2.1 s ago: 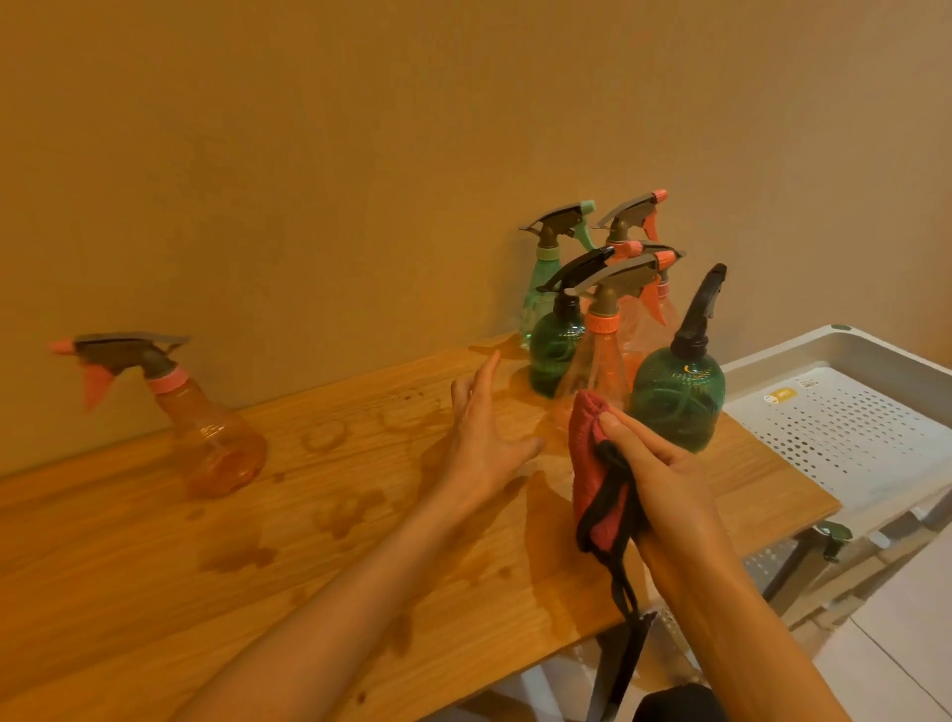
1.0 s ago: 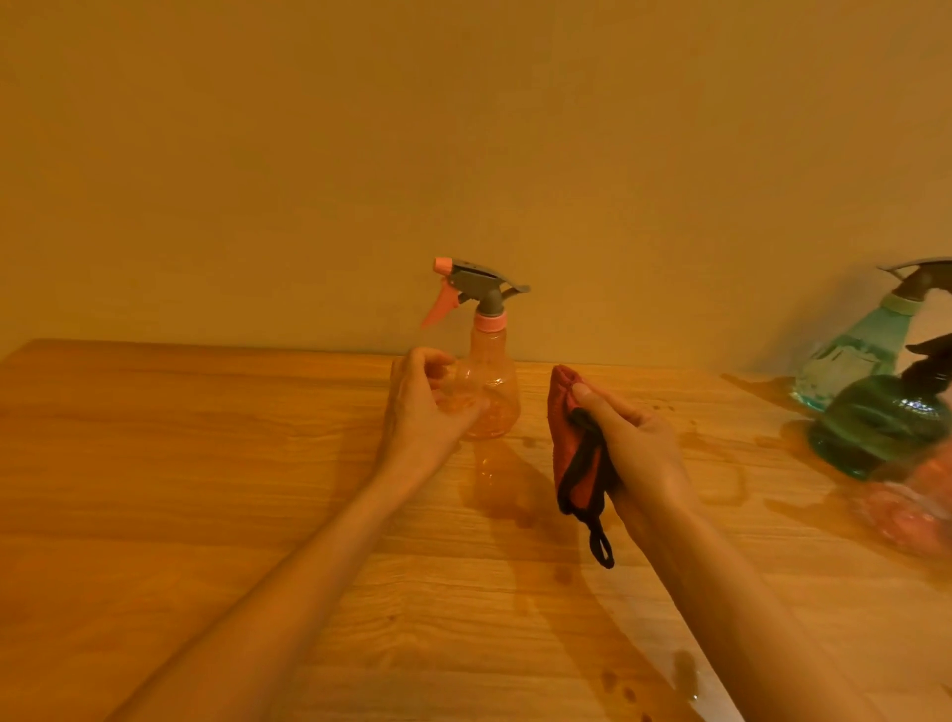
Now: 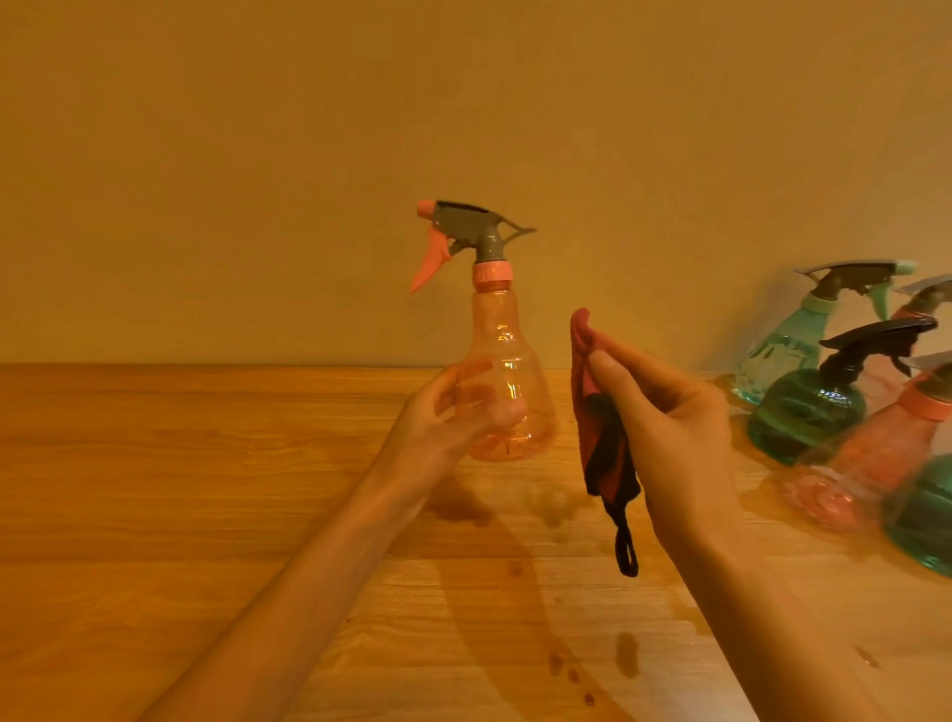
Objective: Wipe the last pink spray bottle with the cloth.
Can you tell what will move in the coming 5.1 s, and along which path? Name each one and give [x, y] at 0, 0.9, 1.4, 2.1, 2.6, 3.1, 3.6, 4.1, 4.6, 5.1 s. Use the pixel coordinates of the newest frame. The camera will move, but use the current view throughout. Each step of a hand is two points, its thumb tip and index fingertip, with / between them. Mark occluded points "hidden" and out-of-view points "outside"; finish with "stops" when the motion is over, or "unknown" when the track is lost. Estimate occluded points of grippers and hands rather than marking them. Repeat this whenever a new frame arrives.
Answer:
pink spray bottle: [500, 342] [639, 427] [630, 434] [638, 430] [642, 425] [627, 403] [632, 398] [638, 403] [640, 409] [624, 399]
red cloth with black trim: [599, 417] [697, 470] [662, 379] [673, 469] [684, 493] [665, 528] [658, 543] [663, 555] [720, 550] [681, 551]
left hand: [538, 406]/[498, 353] [680, 554]/[608, 418] [670, 553]/[597, 415] [674, 545]/[597, 418] [661, 521]/[602, 417] [630, 493]/[584, 402] [634, 483]/[590, 395] [643, 484]/[590, 395] [659, 484]/[605, 406] [642, 466]/[591, 399]
right hand: [600, 357]/[590, 327] [698, 522]/[699, 428] [666, 435]/[669, 359] [678, 529]/[668, 447] [675, 561]/[680, 472] [659, 598]/[662, 511] [654, 620]/[655, 527] [662, 632]/[657, 539] [721, 628]/[722, 533] [686, 634]/[676, 533]

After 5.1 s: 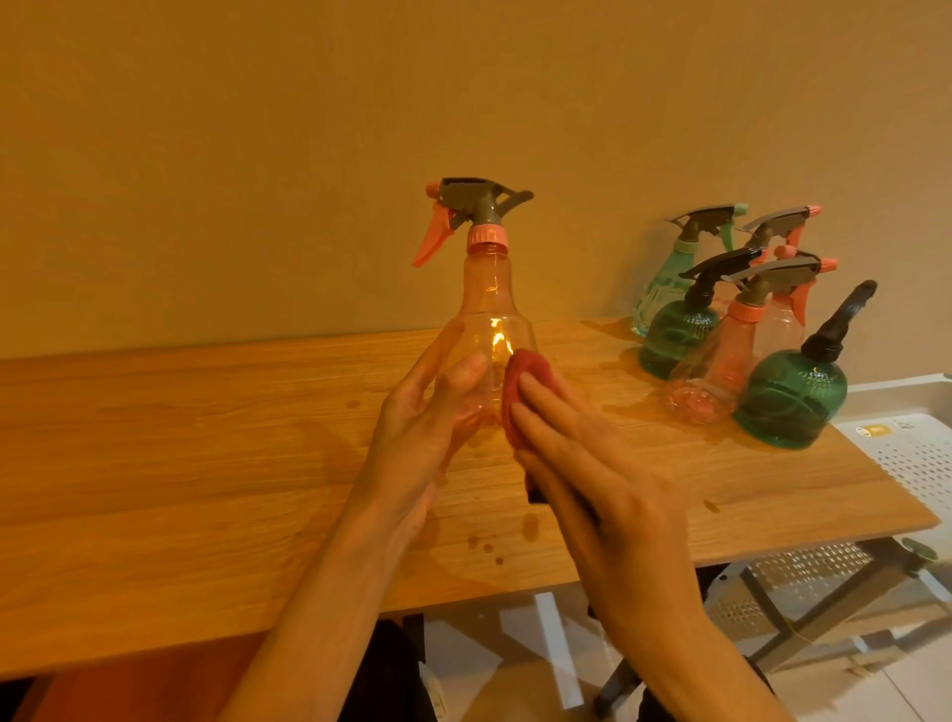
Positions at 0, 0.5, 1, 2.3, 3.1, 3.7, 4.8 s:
pink spray bottle: [488, 311] [490, 316] [510, 333] [500, 308] [510, 315] [518, 318] [522, 322]
red cloth with black trim: [518, 402] [514, 407] [535, 322] [541, 334] [534, 365] [542, 302] [541, 388]
left hand: [494, 352]/[473, 320] [496, 363]/[475, 324] [516, 394]/[498, 331] [511, 357]/[488, 319] [522, 369]/[489, 325] [515, 374]/[496, 323] [520, 375]/[495, 331]
right hand: [522, 455]/[515, 391] [520, 460]/[512, 395] [545, 363]/[539, 308] [542, 371]/[553, 310] [533, 412]/[532, 353] [547, 351]/[551, 293] [545, 446]/[542, 378]

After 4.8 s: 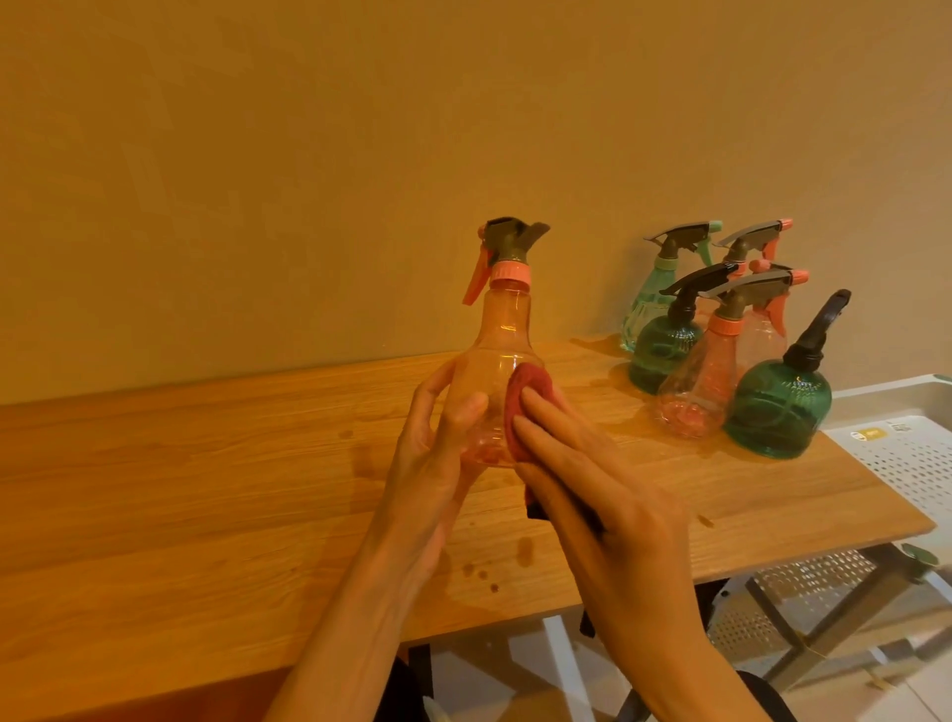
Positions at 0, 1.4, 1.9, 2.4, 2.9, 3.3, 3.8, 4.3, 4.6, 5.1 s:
red cloth with black trim: [519, 414] [503, 427] [518, 396] [537, 350] [530, 340] [514, 424] [547, 428] [521, 412] [548, 360] [535, 343]
left hand: [500, 401]/[478, 358] [501, 384]/[472, 356] [499, 416]/[476, 360] [526, 425]/[487, 364] [525, 422]/[491, 363] [492, 399]/[472, 351] [514, 410]/[481, 359] [494, 405]/[476, 362] [518, 406]/[495, 359] [516, 414]/[492, 365]
right hand: [526, 471]/[520, 404] [511, 483]/[504, 416] [520, 447]/[523, 387] [549, 389]/[544, 335] [538, 377]/[535, 322] [516, 482]/[516, 414] [547, 472]/[553, 412] [522, 468]/[521, 400] [549, 407]/[554, 349] [542, 384]/[545, 327]

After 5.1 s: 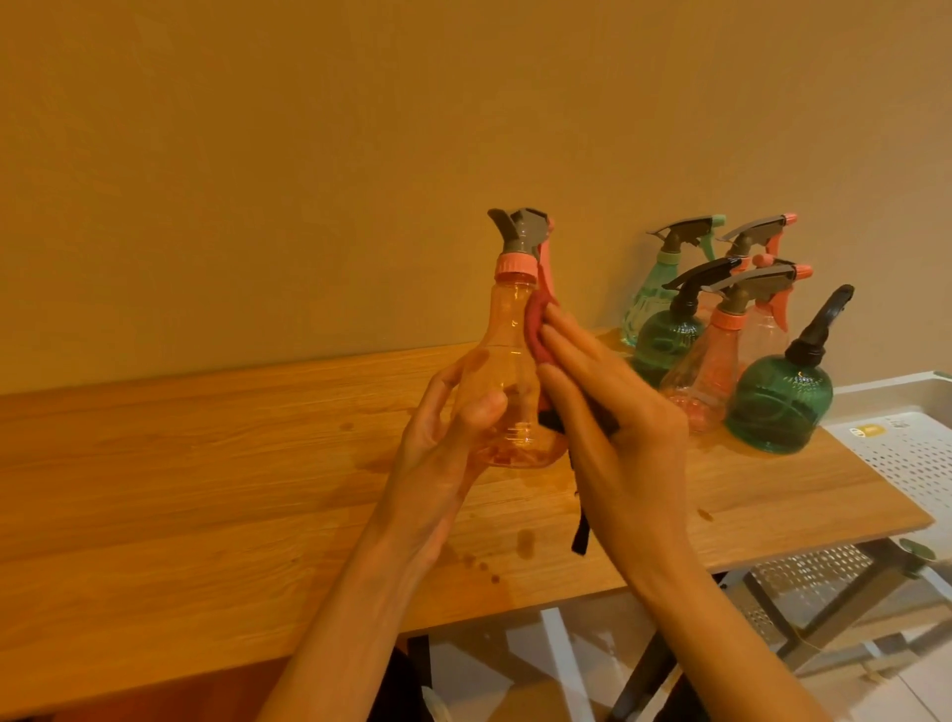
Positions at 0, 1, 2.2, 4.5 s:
pink spray bottle: [509, 344] [494, 338] [488, 343] hidden
red cloth with black trim: [538, 335] [520, 400] [512, 424] hidden
left hand: [518, 407]/[494, 357] [488, 392]/[485, 353] [487, 395]/[475, 356] unknown
right hand: [545, 377]/[548, 319] [522, 449]/[524, 390] [517, 477]/[512, 413] unknown

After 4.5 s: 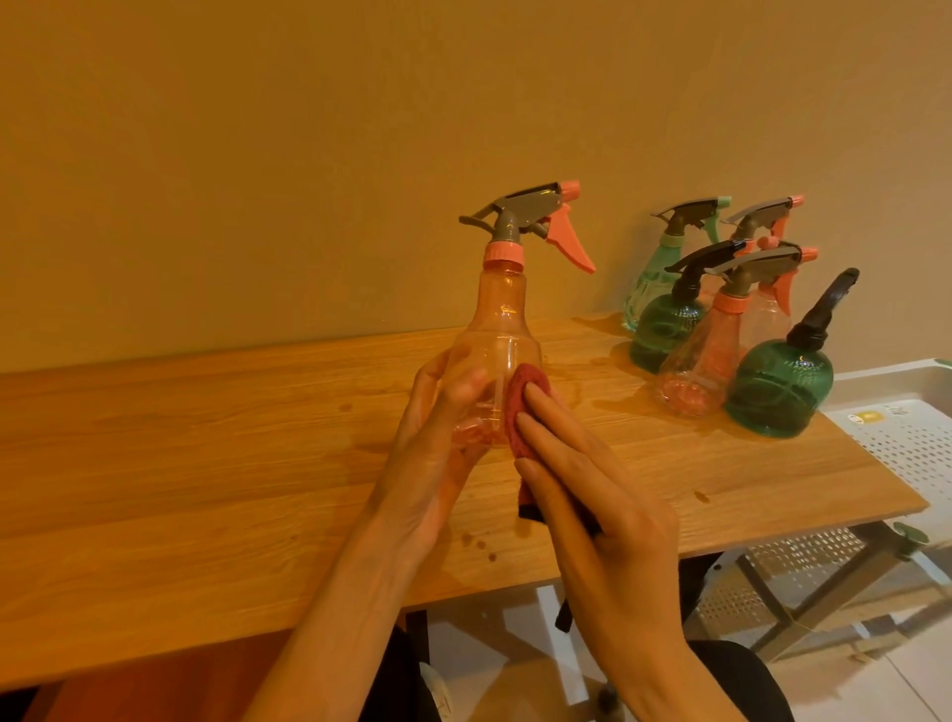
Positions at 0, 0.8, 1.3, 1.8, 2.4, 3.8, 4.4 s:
pink spray bottle: hidden [497, 311] [510, 325] [522, 337] [495, 318] [489, 319] [515, 333]
red cloth with black trim: hidden [537, 359] [542, 282] [550, 306] [526, 398] [525, 394] [548, 302]

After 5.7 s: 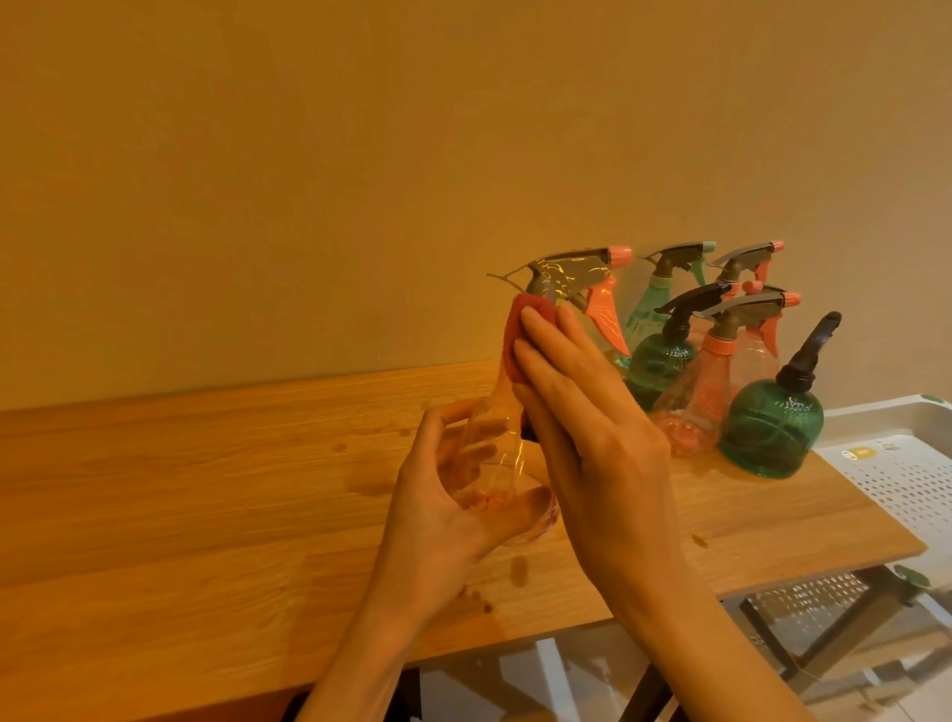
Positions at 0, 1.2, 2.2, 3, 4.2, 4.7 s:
pink spray bottle: [507, 399] [513, 403] [511, 401] [507, 414] [499, 438] [492, 436]
red cloth with black trim: [521, 336] [535, 349] [532, 356] [526, 373] [509, 359] [506, 377]
left hand: [556, 512]/[501, 412] [529, 490]/[496, 383] [530, 490]/[500, 390] [553, 490]/[508, 398] [509, 497]/[499, 397] [518, 494]/[485, 380]
right hand: [524, 393]/[525, 331] [540, 395]/[544, 337] [545, 394]/[539, 340] [538, 417]/[535, 363] [518, 401]/[519, 347] [510, 422]/[509, 365]

